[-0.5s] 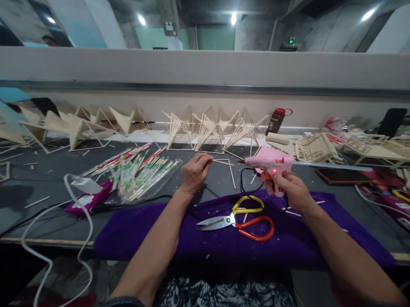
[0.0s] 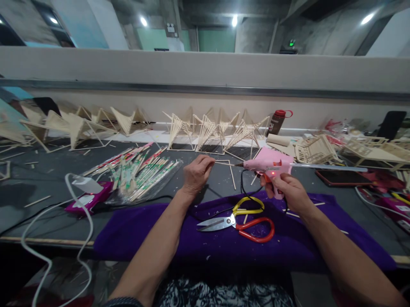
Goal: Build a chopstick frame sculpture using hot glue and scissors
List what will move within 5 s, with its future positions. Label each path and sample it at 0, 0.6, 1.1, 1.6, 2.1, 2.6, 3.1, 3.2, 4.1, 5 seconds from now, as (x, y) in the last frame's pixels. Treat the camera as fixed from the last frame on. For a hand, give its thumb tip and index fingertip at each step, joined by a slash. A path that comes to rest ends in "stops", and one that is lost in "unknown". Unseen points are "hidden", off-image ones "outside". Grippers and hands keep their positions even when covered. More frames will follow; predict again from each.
pink hot glue gun: (270, 165) (268, 165) (270, 165) (272, 163) (265, 170) (261, 173) (260, 174) (260, 173) (299, 159) hidden
wooden chopstick piece: (217, 162) hidden hidden (204, 154) (215, 162) (214, 162) (214, 161) (214, 161) (210, 155) (219, 163)
left hand: (213, 164)/(215, 162) (211, 163)/(213, 162) (211, 164)/(213, 163) (210, 159)/(208, 157) (215, 161)/(214, 159) (212, 159)/(210, 157) (212, 159)/(210, 157) (212, 159)/(210, 157) (217, 162)/(216, 159) (225, 171)/(226, 170)
right hand: (271, 179)/(263, 184) (270, 179)/(262, 185) (272, 178)/(263, 183) (275, 176)/(265, 180) (268, 181)/(258, 185) (263, 184)/(256, 190) (262, 184)/(260, 196) (262, 184)/(261, 196) (297, 165)/(296, 168) (265, 176)/(261, 157)

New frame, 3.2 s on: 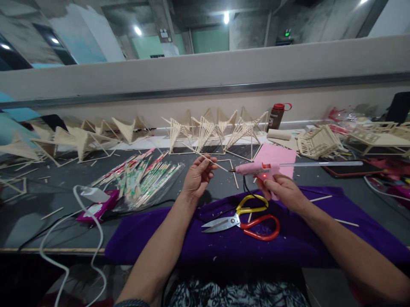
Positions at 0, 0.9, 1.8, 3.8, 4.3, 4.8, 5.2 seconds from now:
pink hot glue gun: (261, 171) (300, 152) hidden (294, 168) stops
wooden chopstick piece: (213, 162) (208, 157) (217, 164) (218, 179) (218, 186) stops
left hand: (210, 160)/(208, 158) (215, 163)/(214, 160) (224, 172)/(225, 170) (215, 180)/(217, 180) (216, 186)/(216, 187) stops
right hand: (263, 181)/(263, 193) (298, 158)/(297, 162) (265, 173)/(260, 154) unknown

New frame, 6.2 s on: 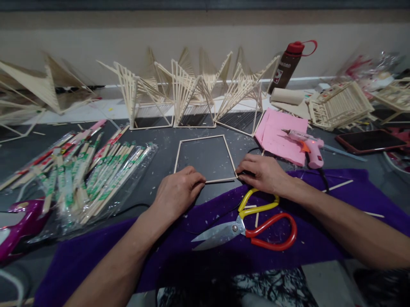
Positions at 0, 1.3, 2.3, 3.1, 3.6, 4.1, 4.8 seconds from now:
wooden chopstick piece: (207, 182) (205, 183) (207, 184) (207, 196) (204, 200) (205, 192) (205, 188)
wooden chopstick piece: (177, 159) (179, 159) (178, 161) (177, 173) (177, 173) (177, 173) (177, 168)
left hand: (203, 184)/(205, 184) (202, 183)/(203, 185) (203, 183)/(203, 187) (204, 194)/(207, 194) (204, 192)/(209, 198) (202, 190)/(204, 194) (167, 181)/(171, 178)

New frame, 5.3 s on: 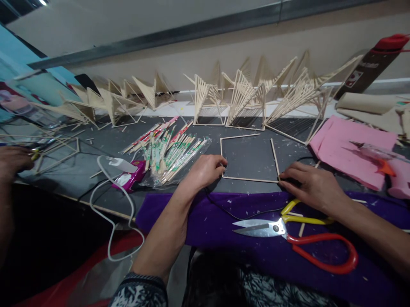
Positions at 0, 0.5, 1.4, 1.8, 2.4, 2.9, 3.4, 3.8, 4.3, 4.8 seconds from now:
wooden chopstick piece: (241, 136) (241, 135) (239, 136) (241, 136) (245, 135) (249, 134) stops
left hand: (223, 169)/(228, 166) (222, 166)/(226, 165) (224, 170)/(227, 170) (223, 169)/(226, 167) (223, 166)/(225, 163) (224, 168)/(228, 166) (224, 167)/(228, 167) (223, 176)/(230, 170) (224, 175)/(227, 174) (224, 175)/(227, 173)

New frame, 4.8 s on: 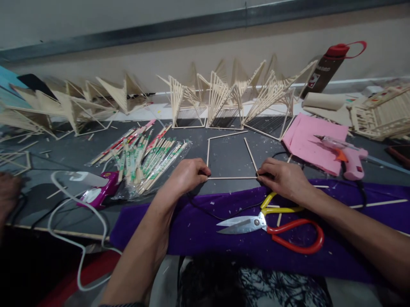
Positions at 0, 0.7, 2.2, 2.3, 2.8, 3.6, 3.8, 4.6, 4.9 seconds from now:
wooden chopstick piece: (208, 158) (209, 157) (206, 167) stops
left hand: (206, 178)/(209, 176) (205, 170)/(208, 169) (239, 133)/(237, 136) (239, 134)/(237, 136) (239, 135)/(236, 138) (239, 135)/(240, 137) (239, 136)/(240, 138) (238, 136)/(243, 139) (238, 137)/(244, 139)
right hand: (260, 176)/(260, 177) (265, 170)/(261, 171) (249, 158)/(250, 159) stops

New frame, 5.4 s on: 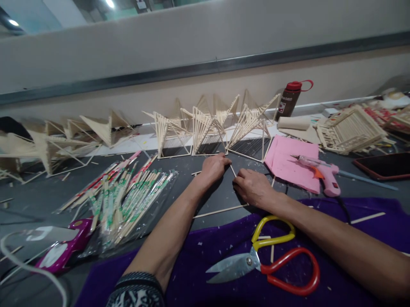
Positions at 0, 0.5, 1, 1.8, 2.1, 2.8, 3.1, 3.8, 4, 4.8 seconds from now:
pink hot glue gun: (322, 171) (322, 171) (322, 171) (322, 171) (322, 171) (322, 171) (327, 168) (346, 158) (344, 161) (272, 159)
wooden chopstick piece: (194, 201) (194, 201) (194, 201) (194, 201) (193, 200) (188, 193) stops
left hand: (226, 164)/(231, 164) (227, 163)/(231, 162) (218, 152)/(222, 150) (202, 178)/(201, 179) (198, 199)/(190, 201) (188, 191)/(184, 196) (192, 189)/(186, 193) (192, 188)/(185, 194) (191, 188)/(185, 194) (191, 192)/(186, 194)
right hand: (237, 185)/(239, 185) (237, 184)/(239, 184) (239, 186)/(240, 185) (238, 205)/(238, 206) (241, 196)/(239, 195) (321, 152)/(315, 153) (335, 175)/(338, 178) (351, 166)/(352, 171) (354, 167)/(351, 174) (288, 178)/(278, 173)

